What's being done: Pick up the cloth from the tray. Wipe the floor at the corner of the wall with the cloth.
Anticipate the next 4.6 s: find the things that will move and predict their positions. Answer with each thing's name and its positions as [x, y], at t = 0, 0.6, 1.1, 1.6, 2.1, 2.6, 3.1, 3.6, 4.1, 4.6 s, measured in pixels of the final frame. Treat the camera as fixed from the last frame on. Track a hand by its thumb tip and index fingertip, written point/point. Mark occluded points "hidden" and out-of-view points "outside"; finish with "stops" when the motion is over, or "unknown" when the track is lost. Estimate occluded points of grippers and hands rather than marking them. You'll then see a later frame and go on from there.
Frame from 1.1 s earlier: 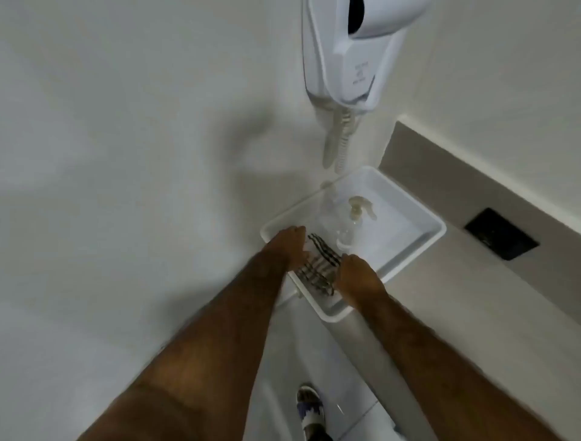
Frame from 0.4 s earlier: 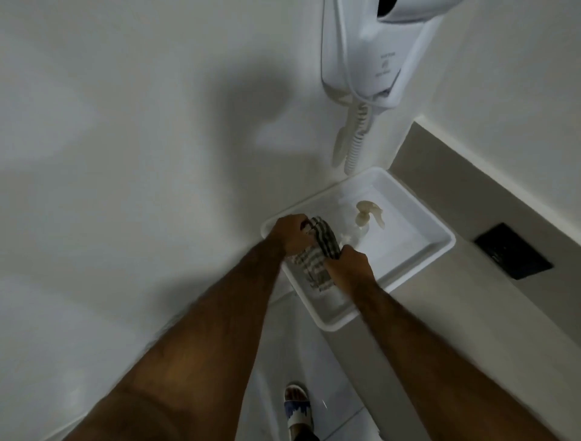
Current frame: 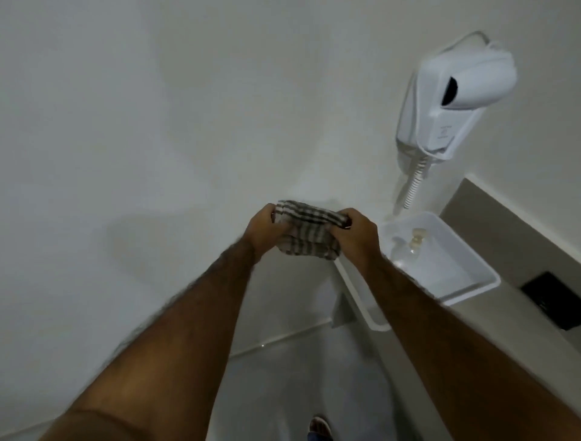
black and white checked cloth: [309, 230] [200, 298] [220, 355] [216, 384] [196, 374] [191, 377] [191, 376] [215, 370] [229, 366] [208, 375]
left hand: [290, 226]/[285, 217] [188, 302]/[188, 295] [217, 359]/[217, 351] [212, 384]/[213, 380] [199, 372]/[193, 373] [192, 377]/[188, 377] [192, 376]/[185, 375] [216, 367]/[212, 366] [229, 363]/[227, 364] [204, 372]/[206, 373]
right hand: [330, 228]/[335, 221] [216, 290]/[219, 283] [227, 348]/[229, 342] [220, 341]/[214, 333] [221, 331]/[216, 325] stops

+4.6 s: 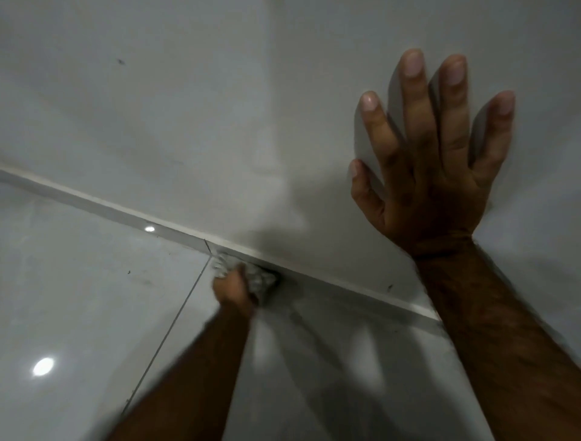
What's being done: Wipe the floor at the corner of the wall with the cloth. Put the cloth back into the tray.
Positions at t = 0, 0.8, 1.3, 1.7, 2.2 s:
black and white checked cloth: [246, 275] [256, 270] [291, 289] [367, 13] hidden
left hand: [242, 265]/[245, 269] [258, 269]/[253, 271] [277, 266]/[283, 268] outside/[319, 16] unknown
right hand: [371, 153]/[395, 87] [369, 155]/[387, 88] [378, 166]/[379, 92] outside/[498, 71] unknown

